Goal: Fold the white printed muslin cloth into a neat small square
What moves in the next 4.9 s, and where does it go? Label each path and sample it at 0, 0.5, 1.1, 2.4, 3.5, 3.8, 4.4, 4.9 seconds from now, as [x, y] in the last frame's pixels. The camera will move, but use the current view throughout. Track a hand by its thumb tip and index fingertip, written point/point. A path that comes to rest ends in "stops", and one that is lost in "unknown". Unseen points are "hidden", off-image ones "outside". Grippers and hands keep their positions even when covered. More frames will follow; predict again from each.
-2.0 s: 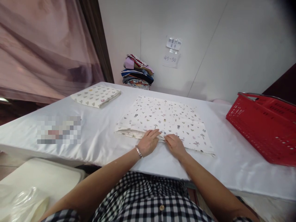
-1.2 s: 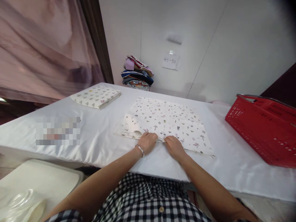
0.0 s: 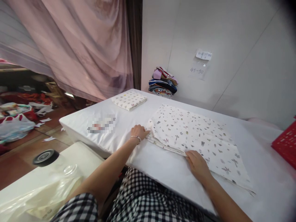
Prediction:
left hand: [148, 131]/[145, 133] [142, 128]/[139, 130] [143, 130]/[140, 131] [147, 132]/[145, 132] [161, 144]/[161, 145] [161, 144]/[161, 145] [159, 143]/[162, 146] [162, 146]/[162, 147]

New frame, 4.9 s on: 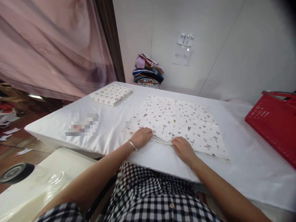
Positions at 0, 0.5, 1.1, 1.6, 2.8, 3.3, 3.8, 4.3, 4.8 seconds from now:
left hand: [151, 136]/[152, 137] [150, 138]/[150, 139] [163, 140]/[163, 140] [165, 141]/[164, 142] [145, 135]/[147, 135] [137, 132]/[139, 134] [137, 133]/[139, 134] [140, 133]/[140, 134] [140, 136]/[143, 136]

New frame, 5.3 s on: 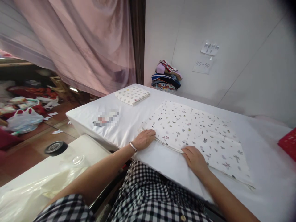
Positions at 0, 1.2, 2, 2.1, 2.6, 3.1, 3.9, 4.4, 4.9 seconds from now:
white printed muslin cloth: [195, 132] [193, 131] [186, 126] [186, 125] [183, 124] [182, 123] [182, 127] [182, 128] [184, 132]
left hand: [155, 137]/[155, 139] [160, 144]/[160, 140] [176, 145]/[179, 146] [176, 145]/[179, 145] [174, 145]/[179, 145] [174, 144]/[179, 145] [173, 144]/[178, 147] [175, 148]/[179, 151] [177, 151]/[178, 152]
right hand: [184, 153]/[182, 151] [184, 150]/[182, 151] [188, 154]/[185, 149] [199, 161]/[196, 154] [263, 184]/[259, 188] [247, 178]/[255, 186] [246, 181]/[249, 183] [256, 189]/[260, 190] [239, 177]/[236, 168]

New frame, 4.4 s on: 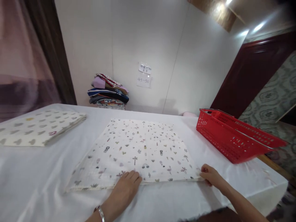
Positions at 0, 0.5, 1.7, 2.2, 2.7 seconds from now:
white printed muslin cloth: [139, 150] [142, 154] [147, 149] [146, 148] [145, 148]
left hand: [135, 183]/[140, 183] [138, 185]/[139, 186] [125, 180]/[124, 183] [100, 183]/[101, 185] [77, 192]/[80, 195]
right hand: [201, 174]/[202, 173] [191, 171]/[187, 164] [149, 179]/[147, 166] stops

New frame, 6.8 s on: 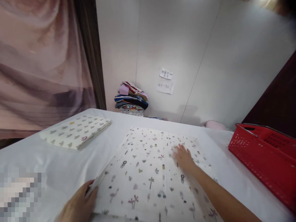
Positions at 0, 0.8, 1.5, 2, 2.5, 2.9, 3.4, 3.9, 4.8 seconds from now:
white printed muslin cloth: [158, 173] [165, 176] [162, 176] [153, 174] [148, 176] [150, 174] [150, 173] [149, 172] [140, 174]
left hand: [94, 187]/[93, 182] [94, 193]/[92, 187] [98, 202]/[102, 196] [98, 195]/[96, 193] [94, 197]/[101, 188] [94, 197]/[103, 187] [95, 197]/[103, 189] [94, 198]/[102, 189] [93, 197]/[101, 192]
right hand: [175, 155]/[176, 148] [158, 194]/[159, 176] [144, 169]/[144, 163] [126, 145]/[120, 144] [128, 145]/[125, 146] [128, 143]/[127, 145] [128, 143]/[126, 145] [130, 142]/[129, 143] unknown

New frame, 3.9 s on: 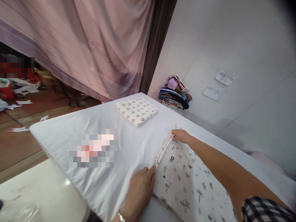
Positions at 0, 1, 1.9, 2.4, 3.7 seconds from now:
left hand: [154, 174]/[156, 169] [154, 173]/[156, 172] [154, 174]/[156, 172] [154, 174]/[156, 171] [152, 173]/[152, 162]

